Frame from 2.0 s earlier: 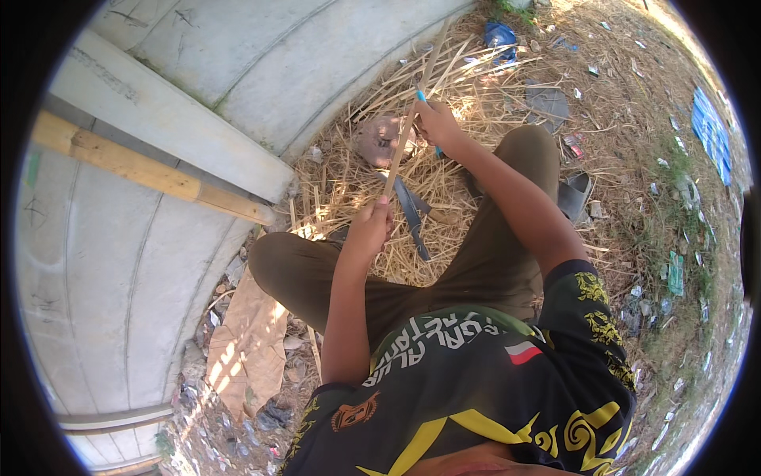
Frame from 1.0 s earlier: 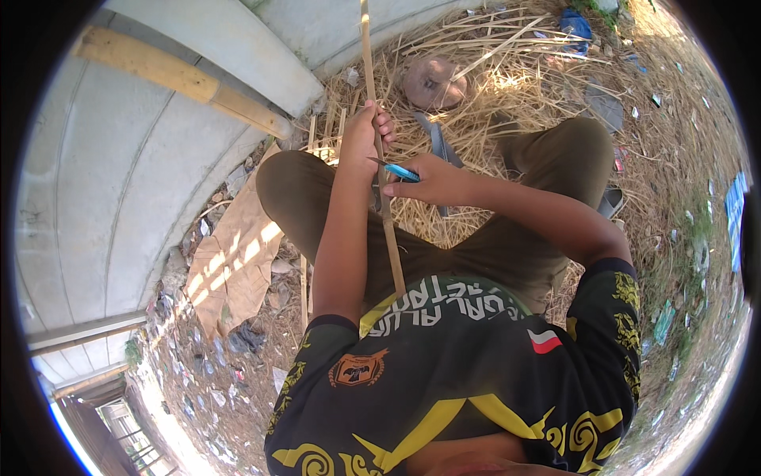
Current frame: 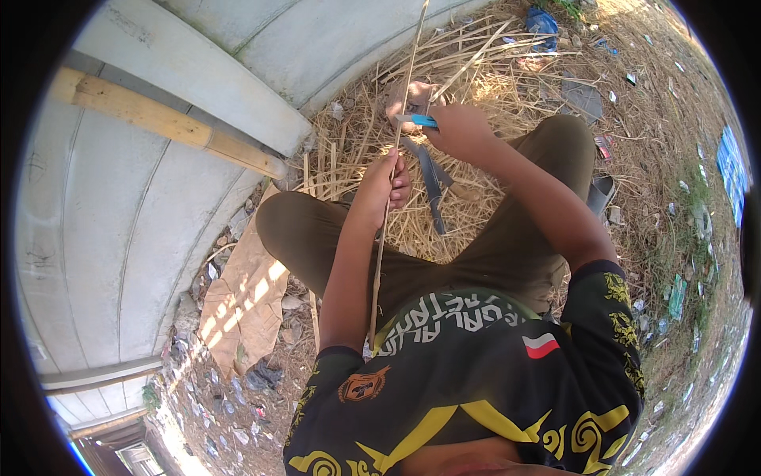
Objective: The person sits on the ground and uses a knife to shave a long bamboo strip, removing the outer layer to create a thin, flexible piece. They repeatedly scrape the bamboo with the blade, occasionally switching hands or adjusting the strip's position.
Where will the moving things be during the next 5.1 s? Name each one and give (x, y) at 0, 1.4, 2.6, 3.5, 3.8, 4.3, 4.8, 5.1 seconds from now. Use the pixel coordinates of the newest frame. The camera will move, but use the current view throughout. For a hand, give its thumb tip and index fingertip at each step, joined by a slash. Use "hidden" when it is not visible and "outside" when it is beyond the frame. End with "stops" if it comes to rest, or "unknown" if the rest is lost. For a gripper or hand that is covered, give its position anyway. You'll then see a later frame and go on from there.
long bamboo strip: (394, 161) (410, 141) (392, 124) (397, 118) (408, 134) (392, 124) (391, 133) (433, 136)
blue utility knife: (427, 121) (439, 101) (407, 129) (410, 129) (426, 89) (406, 134) (406, 113) (462, 59)
left hand: (393, 148)/(398, 170) (407, 167)/(419, 180) (391, 164)/(401, 181) (392, 168)/(402, 186) (404, 175)/(414, 194) (389, 173)/(399, 191) (388, 171)/(399, 189) (419, 196)/(425, 214)
right hand: (427, 128)/(437, 125) (429, 115)/(443, 117) (421, 131)/(425, 132) (425, 131)/(429, 129) (442, 97)/(445, 99) (427, 134)/(430, 132) (421, 113)/(424, 113) (474, 74)/(475, 77)

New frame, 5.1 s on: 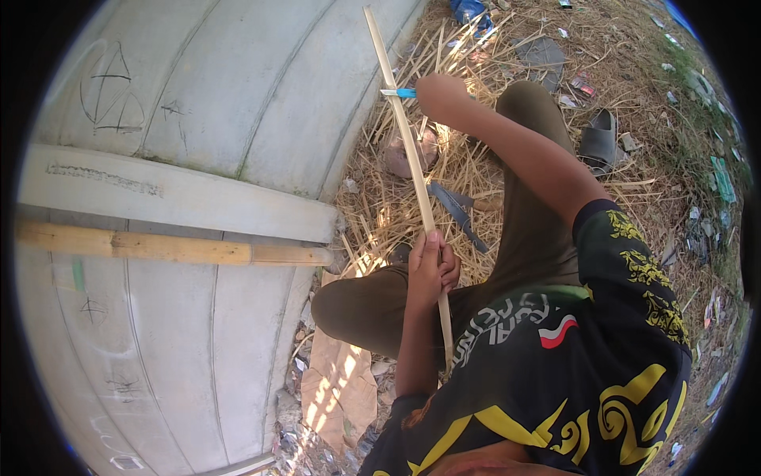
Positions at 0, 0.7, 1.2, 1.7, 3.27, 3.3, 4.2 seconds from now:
long bamboo strip: (417, 176) (393, 199) (414, 188) (422, 189) (430, 165) (432, 162) (358, 176)
blue utility knife: (413, 93) (402, 172) (407, 119) (413, 118) (453, 67) (456, 64) (402, 199)
left hand: (430, 232)/(443, 244) (405, 224)/(418, 237) (427, 225)/(437, 240) (434, 228)/(442, 243) (441, 238)/(440, 231) (447, 241)/(443, 235) (390, 222)/(405, 235)
right hand: (430, 100)/(433, 101) (419, 166)/(422, 165) (424, 124)/(427, 123) (428, 124)/(431, 123) (423, 64)/(426, 68) (426, 59)/(428, 64) (411, 192)/(413, 188)

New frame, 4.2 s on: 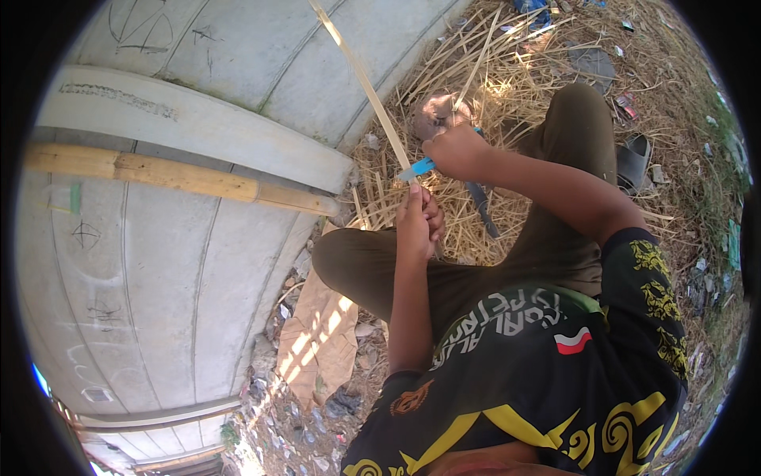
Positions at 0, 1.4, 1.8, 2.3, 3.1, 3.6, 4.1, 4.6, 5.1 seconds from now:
long bamboo strip: (390, 131) (444, 151) (373, 172) (391, 127) (380, 138) (404, 143) (390, 144) (440, 147) (406, 158)
blue utility knife: (428, 164) (460, 71) (461, 76) (419, 142) (410, 171) (417, 103) (410, 175) (447, 89) (417, 152)
left hand: (413, 184)/(426, 200) (454, 247)/(459, 270) (408, 275)/(422, 296) (419, 219)/(433, 243) (405, 218)/(414, 238) (428, 240)/(430, 258) (413, 249)/(416, 266) (444, 274)/(441, 291) (415, 289)/(412, 304)
right hand: (439, 160)/(441, 156) (476, 80)/(479, 81) (463, 87)/(469, 88) (430, 138)/(432, 134) (424, 165)/(430, 165) (434, 109)/(436, 111) (429, 172)/(432, 172) (463, 100)/(464, 101) (435, 151)/(437, 152)

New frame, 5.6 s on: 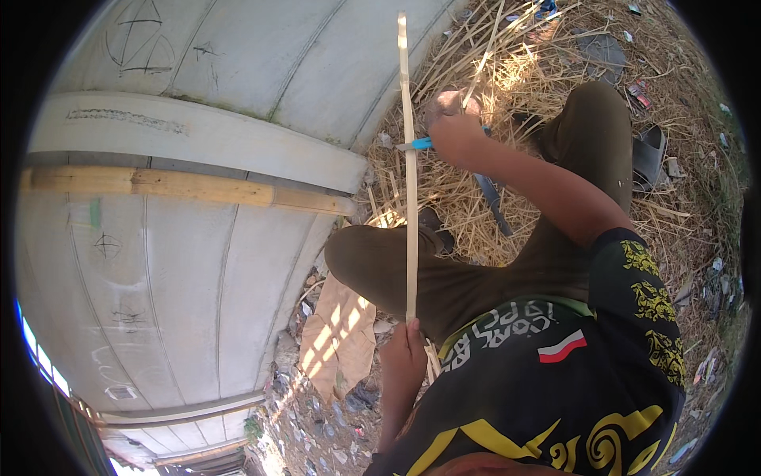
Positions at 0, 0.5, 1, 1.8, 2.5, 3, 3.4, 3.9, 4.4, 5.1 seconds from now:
long bamboo strip: (411, 178) (367, 153) (424, 163) (399, 156) (397, 170) (409, 162) (419, 142) (419, 151) (367, 161) (410, 155)
blue utility knife: (427, 143) (408, 186) (433, 96) (416, 116) (415, 133) (427, 119) (442, 98) (428, 96) (414, 208) (423, 125)
left hand: (415, 323)/(416, 336) (408, 256)/(420, 275) (440, 288)/(449, 310) (430, 290)/(439, 312) (425, 308)/(432, 327) (430, 275)/(441, 292) (432, 236)/(442, 255) (434, 256)/(445, 272) (407, 236)/(419, 254) (443, 251)/(451, 271)
right hand: (444, 146)/(448, 146) (426, 183)/(430, 182) (452, 111)/(455, 111) (436, 117)/(442, 116) (431, 135)/(438, 135) (405, 123)/(426, 143) (416, 77)/(407, 112) (407, 106)/(417, 115) (429, 201)/(433, 198) (439, 132)/(444, 133)

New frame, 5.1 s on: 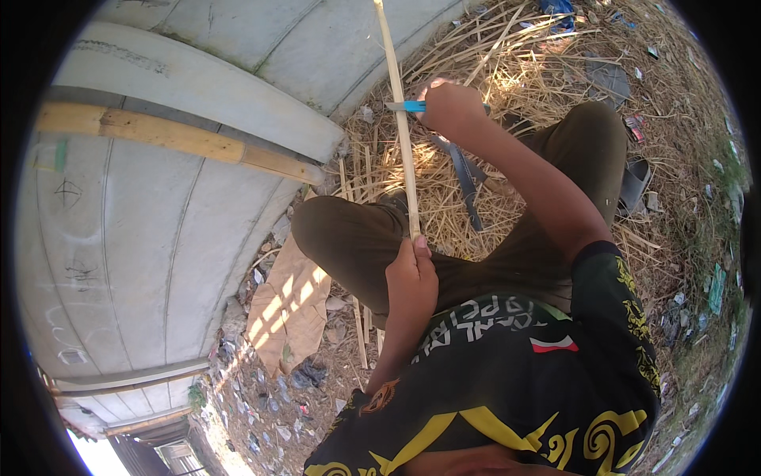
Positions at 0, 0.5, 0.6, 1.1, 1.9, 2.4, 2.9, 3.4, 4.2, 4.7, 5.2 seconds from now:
long bamboo strip: (403, 133) (367, 135) (372, 134) (380, 124) (451, 133) (345, 117) (357, 117) (389, 114) (471, 148) (412, 122) (407, 125)
blue utility knife: (420, 106) (398, 170) (398, 154) (402, 171) (435, 89) (398, 182) (402, 145) (419, 121) (518, 27) (480, 63) (466, 71)
left hand: (421, 238)/(425, 259) (391, 227)/(398, 247) (396, 229)/(403, 251) (398, 243)/(404, 260) (427, 273)/(431, 290) (382, 220)/(400, 243) (405, 233)/(419, 258) (414, 247)/(425, 269) (413, 330)/(413, 348) (394, 295)/(401, 311) (394, 295)/(403, 312)
right hand: (435, 116)/(440, 118) (415, 164)/(419, 165) (419, 150)/(423, 151) (420, 168)/(426, 168) (431, 99)/(443, 107) (405, 176)/(409, 172) (412, 134)/(415, 136) (425, 126)/(429, 124) (509, 36)/(513, 47) (432, 61)/(442, 78) (420, 72)/(425, 83)

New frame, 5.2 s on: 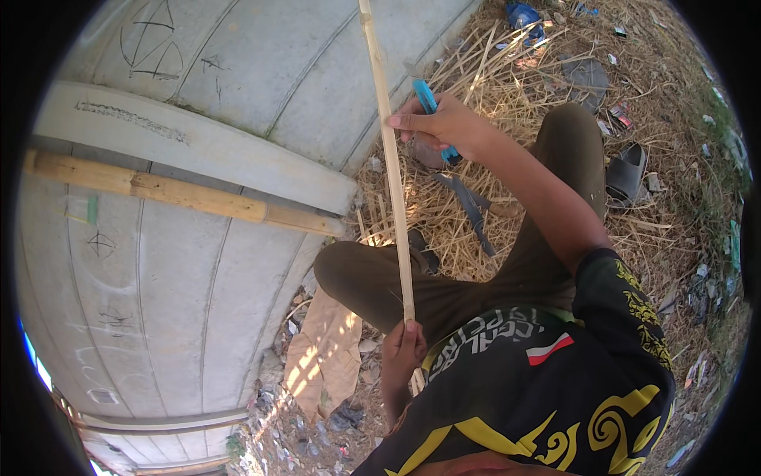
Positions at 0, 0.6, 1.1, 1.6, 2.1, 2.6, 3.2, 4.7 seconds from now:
long bamboo strip: (394, 169) (394, 182) (462, 186) (432, 180) (438, 167) (438, 172) (445, 182) (333, 198)
blue utility knife: (432, 112) (411, 144) (482, 55) (464, 86) (479, 76) (475, 78) (477, 90) (408, 156)
left hand: (409, 321)/(420, 337) (420, 324)/(430, 342) (429, 356)/(433, 362) (414, 322)/(422, 322) (404, 299)/(410, 306) (401, 283)/(381, 266) (439, 262)/(446, 271) (385, 277)/(384, 285)
right hand: (394, 122)/(401, 130) (423, 146)/(423, 141) (484, 65)/(489, 72) (431, 77)/(420, 82) (445, 65)/(436, 72) (445, 63)/(434, 69) (461, 49)/(443, 71) (412, 167)/(414, 156)

